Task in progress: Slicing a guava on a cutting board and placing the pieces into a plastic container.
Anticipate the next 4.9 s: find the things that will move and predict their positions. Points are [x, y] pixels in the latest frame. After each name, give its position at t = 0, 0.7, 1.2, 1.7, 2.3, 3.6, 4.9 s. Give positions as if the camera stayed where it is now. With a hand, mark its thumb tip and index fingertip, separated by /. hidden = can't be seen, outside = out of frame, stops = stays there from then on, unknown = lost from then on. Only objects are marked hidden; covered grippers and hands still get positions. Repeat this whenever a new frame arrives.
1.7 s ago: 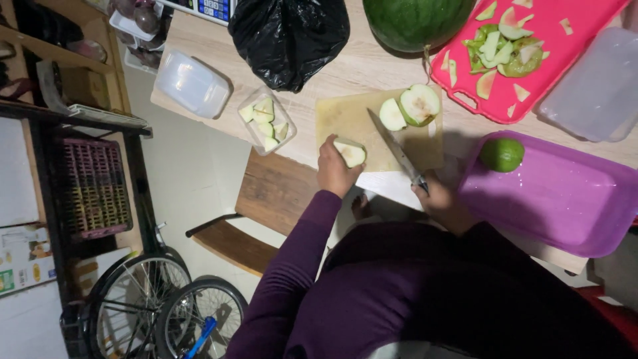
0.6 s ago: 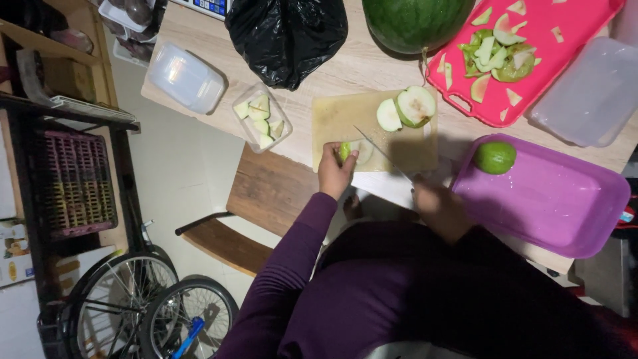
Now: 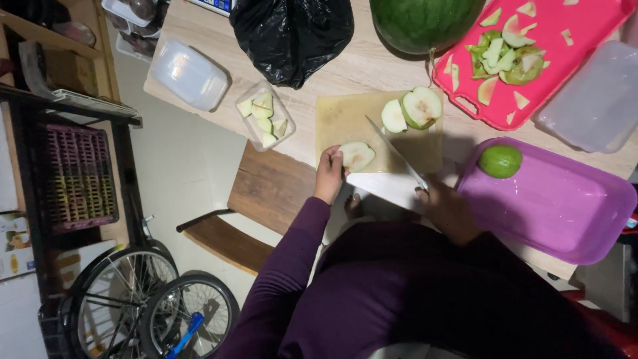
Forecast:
black-handled kitchen knife: [399, 156] [386, 168] [385, 162] [374, 158] [593, 196] [425, 201] [377, 166]
guava slice: [355, 156] [357, 149] [358, 152] [343, 155] [500, 81] [516, 89] [516, 89]
guava slice: [393, 117] [393, 117] [393, 117] [393, 117] [393, 117] [359, 97] [342, 154]
left hand: [338, 152]/[338, 148] [344, 149]/[345, 142] [342, 154]/[344, 145] [327, 154]/[328, 146] [475, 80]/[483, 80] [386, 106]/[355, 91] [327, 161]/[329, 149]
right hand: [415, 188]/[421, 187] [407, 204]/[416, 202] [410, 193]/[411, 182] [394, 189]/[403, 182] [548, 242]/[549, 241] [445, 235]/[454, 218] [400, 198]/[405, 197]

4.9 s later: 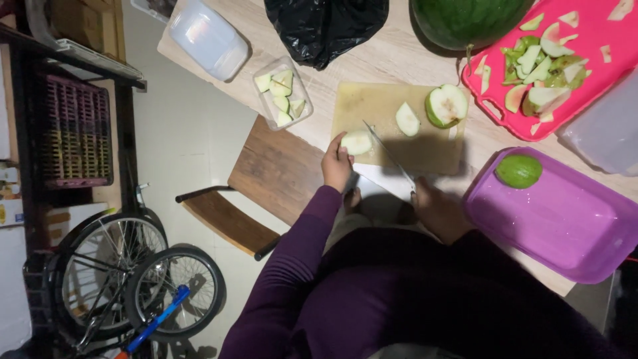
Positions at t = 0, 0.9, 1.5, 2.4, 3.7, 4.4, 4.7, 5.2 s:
black-handled kitchen knife: [393, 160] [400, 164] [387, 164] [414, 157] [438, 171] [433, 174] [450, 172] [454, 173]
guava slice: [357, 143] [359, 143] [364, 142] [271, 104] [277, 93] stops
guava wedge: hidden hidden hidden [374, 136] [376, 139] [302, 88] [305, 91] hidden
left hand: [341, 148]/[343, 136] [360, 142]/[346, 139] [358, 149]/[350, 147] [273, 107]/[265, 103] [375, 151]/[374, 131] [316, 101]/[292, 73] [315, 101]/[299, 82] [419, 140]/[403, 97]
right hand: [413, 195]/[417, 194] [417, 203]/[424, 194] [411, 204]/[414, 192] [423, 199]/[432, 191] [441, 218]/[447, 215] [438, 222]/[445, 216] [445, 222]/[454, 211] [448, 221]/[456, 215]

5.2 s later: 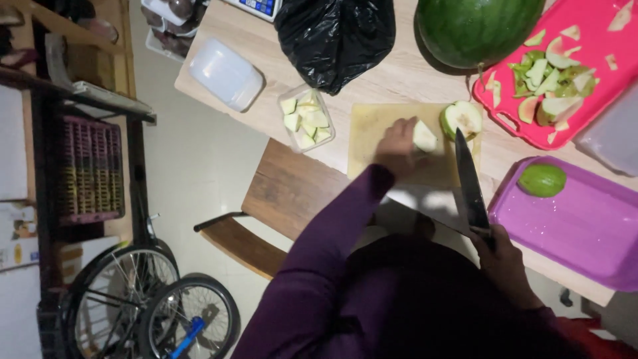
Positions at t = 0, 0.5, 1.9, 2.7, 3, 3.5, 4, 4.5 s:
black-handled kitchen knife: [472, 187] [493, 198] [547, 197] [538, 190] [492, 181] [443, 177] [447, 178] [431, 176]
large guava chunk with core: [461, 121] [461, 121] [461, 121] [458, 119] [450, 135] [411, 154] stops
guava half slice: [425, 137] [426, 140] [563, 62] [515, 98] stops
left hand: [433, 157]/[414, 117] [417, 148]/[423, 121] [570, 88]/[567, 40] [467, 146]/[451, 96] [462, 161]/[440, 118] [413, 179]/[401, 138] [409, 181]/[400, 137] [407, 179]/[401, 136]
right hand: [471, 236]/[478, 229] [492, 249]/[495, 246] [541, 246]/[539, 243] [541, 238]/[544, 224] [499, 229]/[504, 215] [461, 217]/[470, 211] [460, 207]/[465, 203] [445, 216]/[454, 197]

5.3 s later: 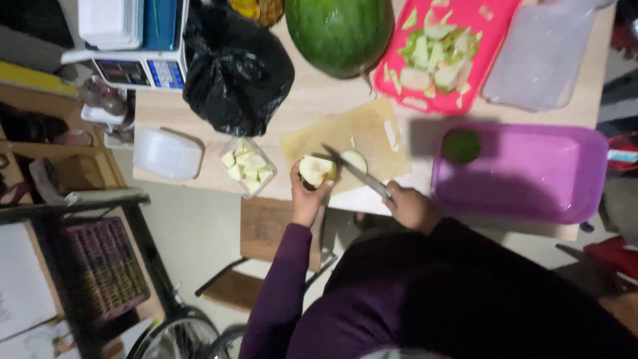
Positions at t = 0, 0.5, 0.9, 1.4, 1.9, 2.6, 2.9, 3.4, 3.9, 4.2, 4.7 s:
black-handled kitchen knife: [361, 175] [385, 198] [372, 190] [376, 192] [387, 207] [389, 184] [390, 183] [388, 174] [376, 180] [381, 177] [383, 182]
large guava chunk with core: [317, 171] [426, 49] [430, 51] stops
guava slice: [354, 162] [360, 163] [365, 164] [361, 174] [358, 172] [367, 164] [367, 164] [351, 172] [231, 169] [237, 171] [237, 170]
left hand: [333, 184]/[301, 162] [443, 75]/[409, 37] [370, 165]/[373, 155] [354, 174]/[358, 166] [346, 159]/[345, 169] [360, 173]/[357, 172] [360, 172]/[357, 170] [343, 178]/[345, 171] [227, 176]/[226, 168] [240, 188]/[242, 179] [235, 185]/[237, 175]
right hand: [385, 202]/[392, 197] [392, 211]/[398, 201] [387, 208]/[392, 202] [395, 210]/[401, 203] [413, 235]/[416, 218] [417, 217]/[421, 206] [423, 222]/[421, 207] [409, 210]/[417, 196] [393, 212]/[402, 200] [395, 216]/[405, 211] [400, 223]/[407, 217]

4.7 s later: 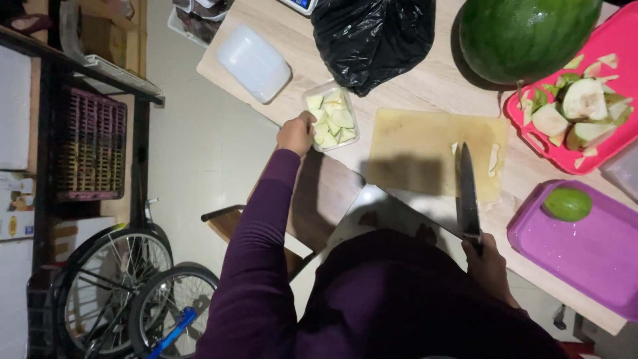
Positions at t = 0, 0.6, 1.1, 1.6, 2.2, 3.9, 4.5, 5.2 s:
black-handled kitchen knife: [469, 197] [490, 204] [492, 156] [494, 149] stops
small clear plastic container: [331, 117] [330, 117] [331, 124] [326, 145] [401, 187] [381, 199] [407, 199] [411, 195]
small guava wedge: [463, 168] [463, 168] [463, 168] [459, 164] [439, 153] hidden hidden hidden
left hand: [307, 130]/[312, 122] [309, 130]/[312, 120] [320, 150]/[319, 149] [311, 170]/[311, 171] [373, 204]/[374, 198] [369, 230]/[369, 228] [402, 227]/[400, 228] [379, 198]/[373, 188]
right hand: [467, 243]/[470, 241] [473, 243]/[484, 241] [478, 205]/[496, 180] [455, 174]/[468, 163] [444, 166]/[444, 156] outside [424, 229]/[437, 179] [404, 236]/[417, 188]

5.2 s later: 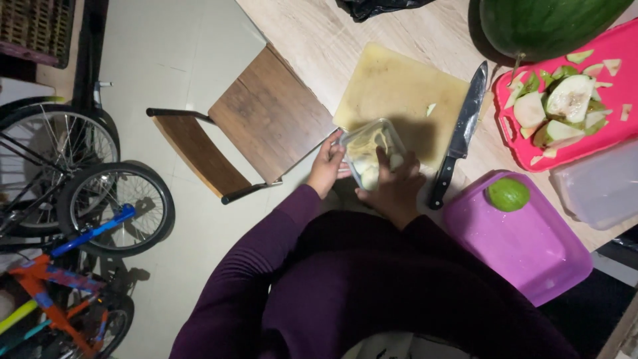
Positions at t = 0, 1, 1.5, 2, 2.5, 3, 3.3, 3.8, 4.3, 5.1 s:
small clear plastic container: [374, 155] [364, 149] [381, 116] [385, 84] [386, 102] [400, 141] [399, 143] [382, 169] [367, 181] [383, 137]
clear plastic lid: [377, 152] [369, 149] [383, 112] [387, 80] [387, 98] [401, 139] [400, 141] [383, 167] [368, 178] [384, 135]
left hand: [341, 147]/[339, 137] [350, 141]/[354, 155] [351, 92]/[354, 93] [340, 85]/[352, 70] [351, 97]/[356, 79] [374, 130]/[371, 115] [375, 133]/[373, 123] [372, 108]/[380, 100] [371, 117]/[373, 119] [328, 88]/[344, 90]
right hand: [352, 192]/[381, 148] [351, 182]/[369, 145] [422, 134]/[420, 123] [437, 113]/[440, 86] [438, 111]/[426, 99] [473, 93]/[447, 68] [465, 88]/[439, 75] [428, 116]/[409, 114] [413, 122]/[388, 126] [453, 116]/[416, 112]

